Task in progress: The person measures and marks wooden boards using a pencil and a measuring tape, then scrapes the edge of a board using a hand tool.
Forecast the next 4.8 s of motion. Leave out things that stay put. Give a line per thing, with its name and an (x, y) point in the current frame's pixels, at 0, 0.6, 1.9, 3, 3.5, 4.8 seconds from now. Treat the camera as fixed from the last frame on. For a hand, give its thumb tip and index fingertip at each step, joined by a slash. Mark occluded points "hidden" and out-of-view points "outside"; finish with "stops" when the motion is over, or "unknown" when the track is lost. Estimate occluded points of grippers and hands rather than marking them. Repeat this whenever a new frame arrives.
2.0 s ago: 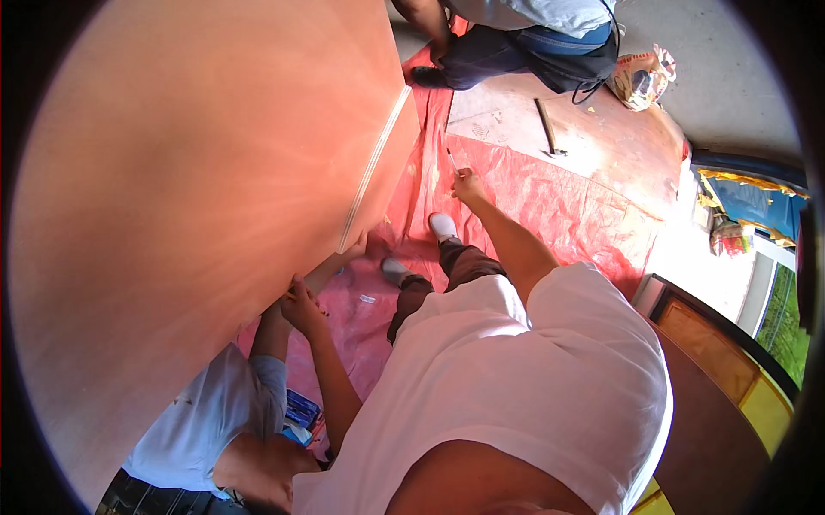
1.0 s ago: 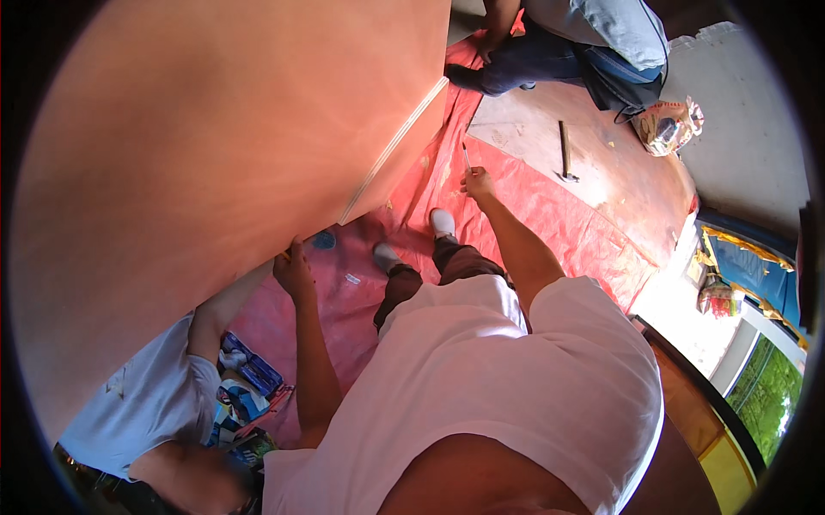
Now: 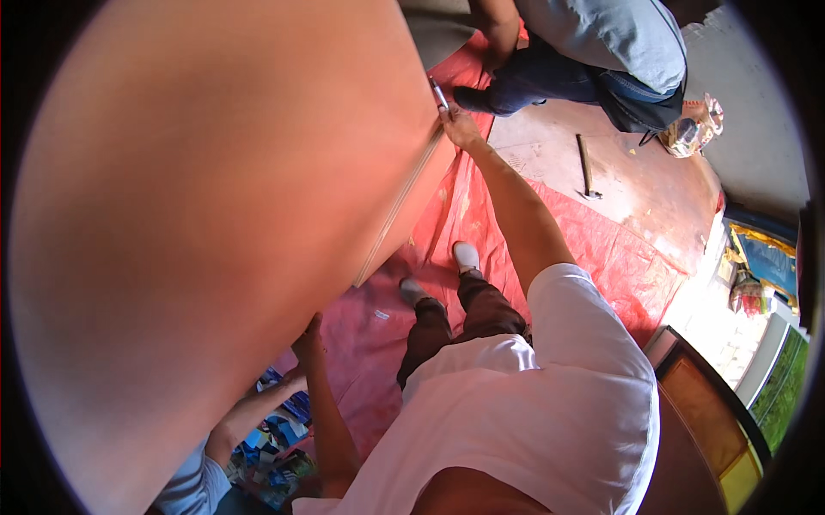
large reddish plywood panel: (239, 206) (243, 221) (230, 223) (233, 238) (235, 234) (232, 195)
black and white pen: (440, 95) (464, 110) (441, 148) hidden (366, 294) hidden
left hand: (312, 317)/(311, 319) (310, 327)/(311, 338) (311, 327)/(301, 321) (320, 309)/(306, 301) (325, 307)/(311, 299) (317, 303)/(306, 298)
right hand: (439, 106)/(440, 114) (461, 121)/(457, 122) (443, 159)/(446, 157) (396, 228)/(400, 225) (377, 303)/(374, 294) (498, 254)/(496, 248)

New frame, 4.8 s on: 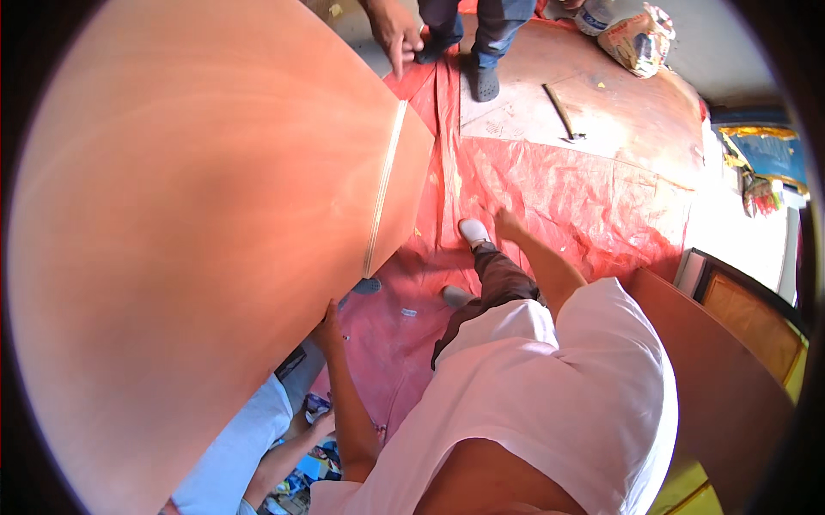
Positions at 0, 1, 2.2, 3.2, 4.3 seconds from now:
large reddish plywood panel: (232, 219) (240, 143) (240, 143) (265, 378) (197, 386)
black and white pen: hidden hidden (563, 241) (542, 252) (550, 247)
left hand: (331, 300)/(320, 299) (416, 366)/(416, 370) (424, 349)/(426, 351) (331, 434)/(340, 432) (279, 415)/(274, 409)
right hand: (500, 216)/(497, 210) (552, 271)/(554, 271) (562, 255)/(566, 255) (547, 262)/(551, 262) (554, 259)/(560, 258)

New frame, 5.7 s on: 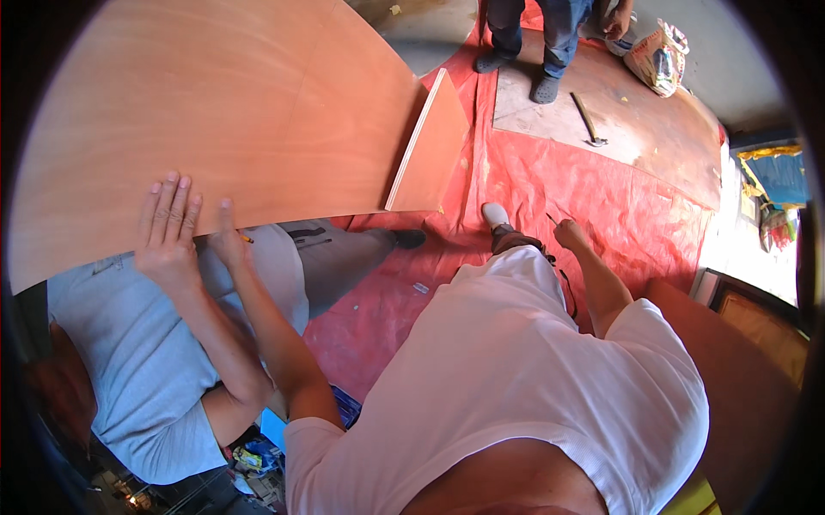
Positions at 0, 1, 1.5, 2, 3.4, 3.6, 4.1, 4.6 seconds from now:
large reddish plywood panel: (226, 116) (248, 106) (251, 123) (253, 123) (252, 124) (261, 132) (268, 137) (273, 132)
black and white pen: (553, 220) (553, 229) (563, 242) (549, 212) (462, 113) (449, 92) (445, 86) (460, 81)
yellow pencil: (244, 238) (284, 233) (301, 230) (307, 227) hidden hidden hidden hidden
left hand: (225, 201)/(214, 197) (279, 199)/(269, 195) (314, 213)/(313, 211) (320, 209)/(316, 205) (339, 219)/(333, 223) (339, 219)/(334, 223) (341, 215)/(335, 220) (343, 212)/(331, 217)
right hand: (556, 229)/(559, 231) (554, 238)/(558, 239) (564, 249)/(566, 255) (551, 221)/(555, 222) (466, 123)/(465, 119) (454, 100)/(454, 96) stops

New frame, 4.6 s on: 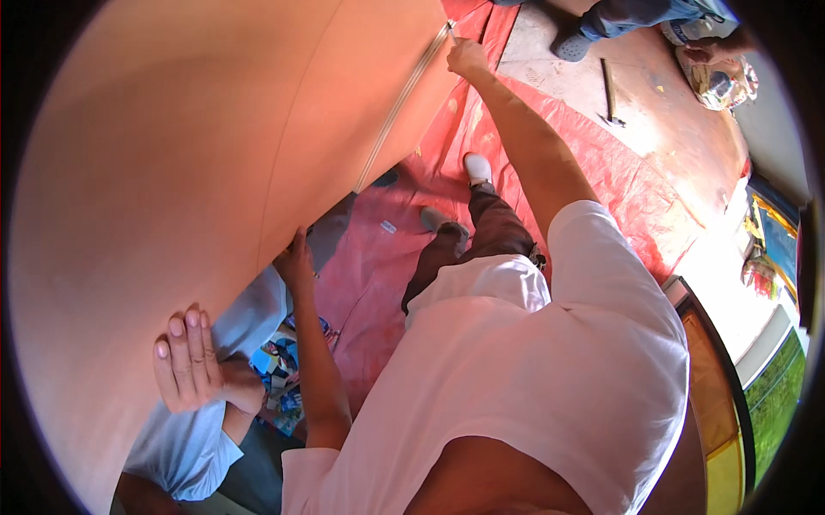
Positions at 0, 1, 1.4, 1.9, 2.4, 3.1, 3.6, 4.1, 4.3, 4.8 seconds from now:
large reddish plywood panel: (206, 148) (193, 196) (203, 176) (204, 129) (133, 303) stops
black and white pen: (455, 39) (361, 202) (379, 147) (485, 211) (549, 259) (562, 243) (592, 251) (600, 253) (604, 253) (582, 227)
left hand: (299, 233)/(288, 233) (298, 236)/(291, 242) (300, 235)/(286, 235) (295, 243)/(290, 245) (336, 255)/(338, 254) (430, 330)/(431, 330) (432, 294)/(430, 292) (444, 290)/(440, 287) stops
right hand: (441, 55)/(445, 48) (374, 214)/(367, 207) (400, 149)/(394, 147) (483, 32)/(482, 30) (544, 268)/(545, 265) (558, 261)/(560, 257) (584, 267)/(585, 264) (596, 274)/(597, 273) (599, 265)/(597, 264) (597, 240)/(599, 241)

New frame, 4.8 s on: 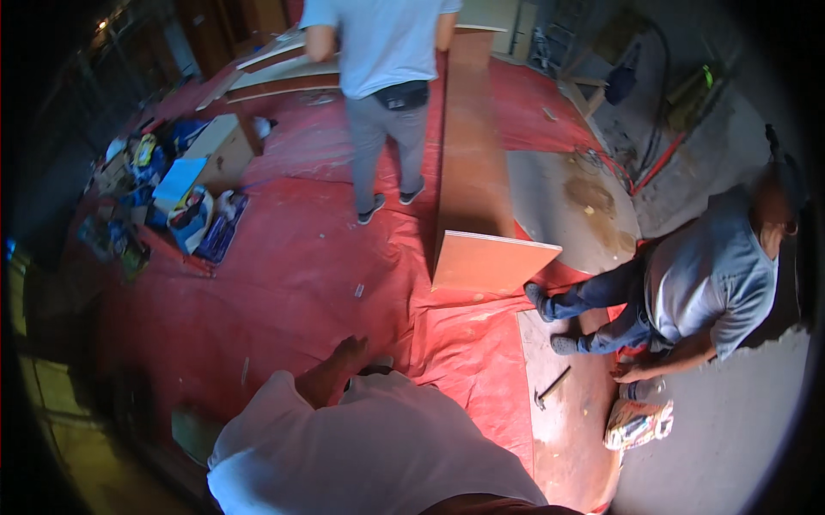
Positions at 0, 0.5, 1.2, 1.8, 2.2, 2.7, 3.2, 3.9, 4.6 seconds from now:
large reddish plywood panel: (470, 28) (470, 28) (470, 28) (470, 28) (470, 28) (470, 28) (470, 28) (376, 72) (375, 68)
black and white pen: (494, 403) (492, 373) (357, 209) (291, 137) (257, 100) (267, 83) (268, 68) hidden hidden
yellow pencil: hidden hidden hidden hidden (267, 123) (273, 96) (269, 80) (301, 63) (284, 64)
left hand: (366, 348)/(363, 341) (321, 355)/(320, 357) (287, 317)/(288, 325) (251, 250)/(254, 257) (271, 126)/(274, 134) (277, 98)/(279, 102) (272, 81)/(276, 83) (305, 66)/(306, 62) (284, 67)/(280, 63)
right hand: (486, 433)/(486, 436) (491, 384)/(489, 390) (374, 233)/(381, 238) (318, 159)/(319, 161) (270, 127)/(268, 129) (307, 113)/(308, 110) (312, 82)/(315, 80) (325, 107)/(329, 115) (320, 99)/(315, 103)

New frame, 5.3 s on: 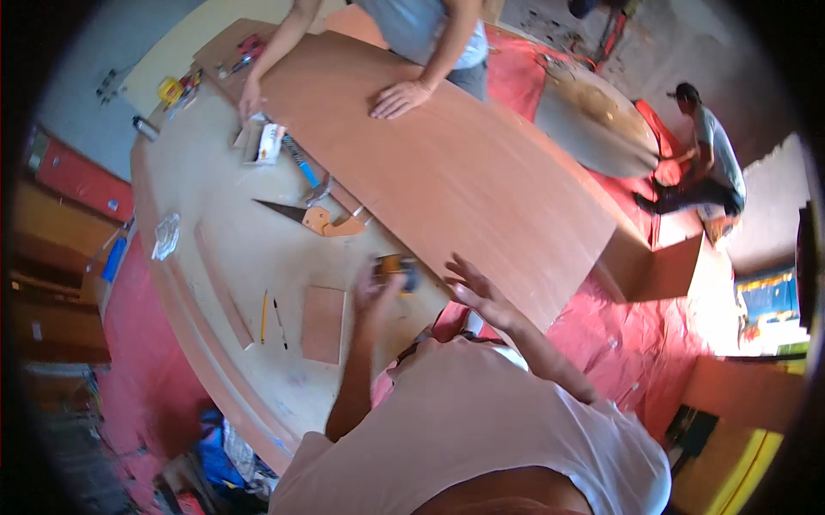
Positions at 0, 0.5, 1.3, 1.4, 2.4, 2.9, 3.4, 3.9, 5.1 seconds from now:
yellow and black tape measure: (394, 272) (490, 296) (552, 335) (548, 331) (516, 329) (518, 329) (519, 327) (515, 326) (513, 317)
left hand: (397, 276)/(386, 260) (468, 290)/(473, 294) (361, 187)/(361, 188) (362, 187)/(362, 188) (369, 194)/(363, 201) (373, 198)/(367, 202) (374, 199)/(369, 201) (379, 201)/(371, 204) (377, 203)/(376, 200)
right hand: (459, 285)/(459, 258) (481, 307)/(481, 280) (551, 353)/(549, 328) (549, 348)/(547, 323) (520, 341)/(522, 317) (524, 342)/(524, 317) (527, 342)/(527, 317) (531, 346)/(531, 321) (534, 356)/(535, 328)

